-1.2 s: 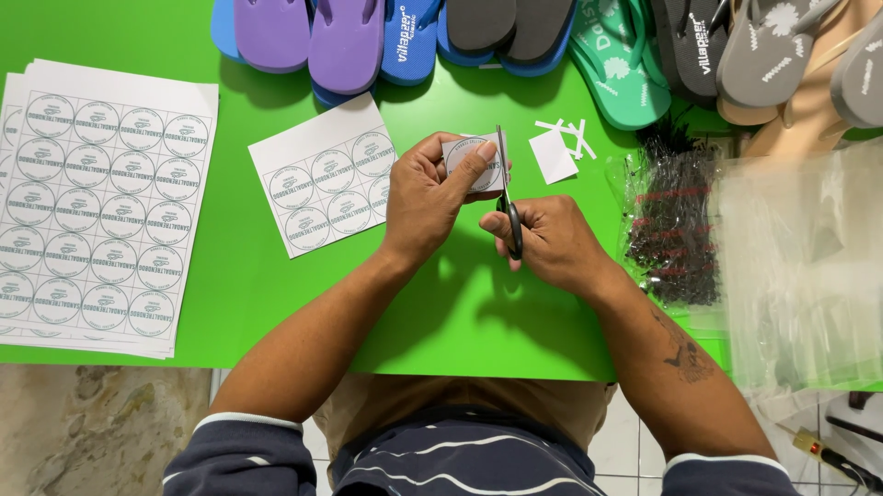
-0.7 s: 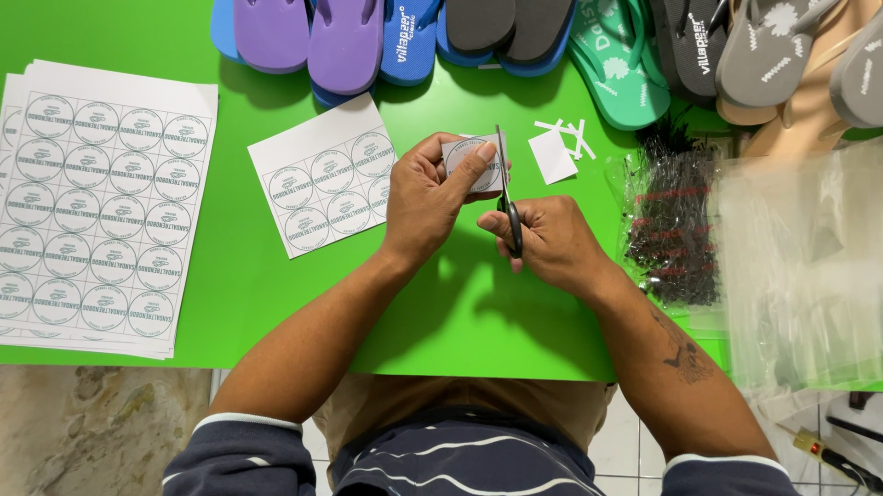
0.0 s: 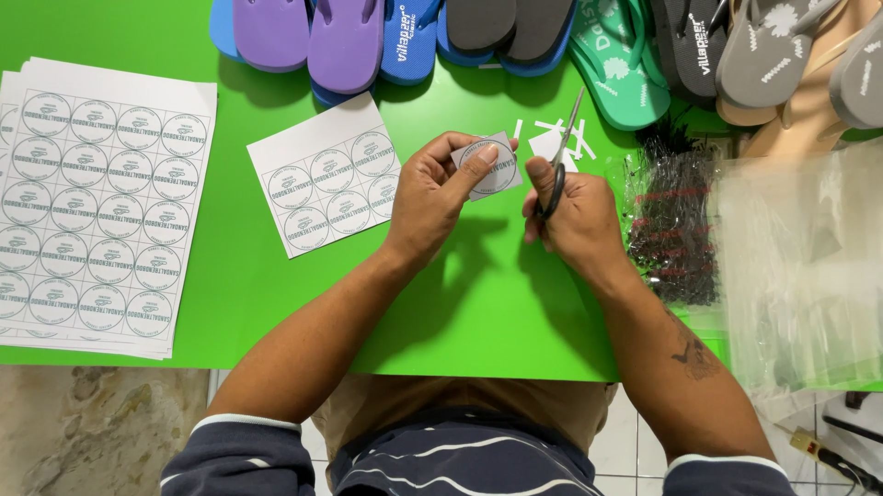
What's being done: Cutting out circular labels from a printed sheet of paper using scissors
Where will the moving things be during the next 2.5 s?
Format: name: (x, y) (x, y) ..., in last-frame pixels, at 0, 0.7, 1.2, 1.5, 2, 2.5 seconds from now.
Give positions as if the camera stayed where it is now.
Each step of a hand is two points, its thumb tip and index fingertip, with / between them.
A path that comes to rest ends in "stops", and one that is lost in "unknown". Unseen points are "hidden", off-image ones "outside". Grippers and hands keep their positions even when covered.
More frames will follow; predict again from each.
black-handled scissors: (559, 158) (628, 168) (630, 163) (614, 160) (580, 148) (576, 143)
small square paper label with circular logo: (486, 165) (517, 156) (482, 121) (508, 143) (490, 152) (481, 155)
left hand: (496, 145)/(496, 144) (505, 158)/(507, 154) (471, 129)/(469, 137) (499, 151)/(490, 157) (454, 132)/(459, 121) (457, 177)/(470, 177)
right hand: (532, 155)/(523, 216) (540, 158)/(576, 143) (541, 150)/(578, 137) (525, 155)/(562, 140) (515, 155)/(549, 141) (516, 150)/(551, 135)

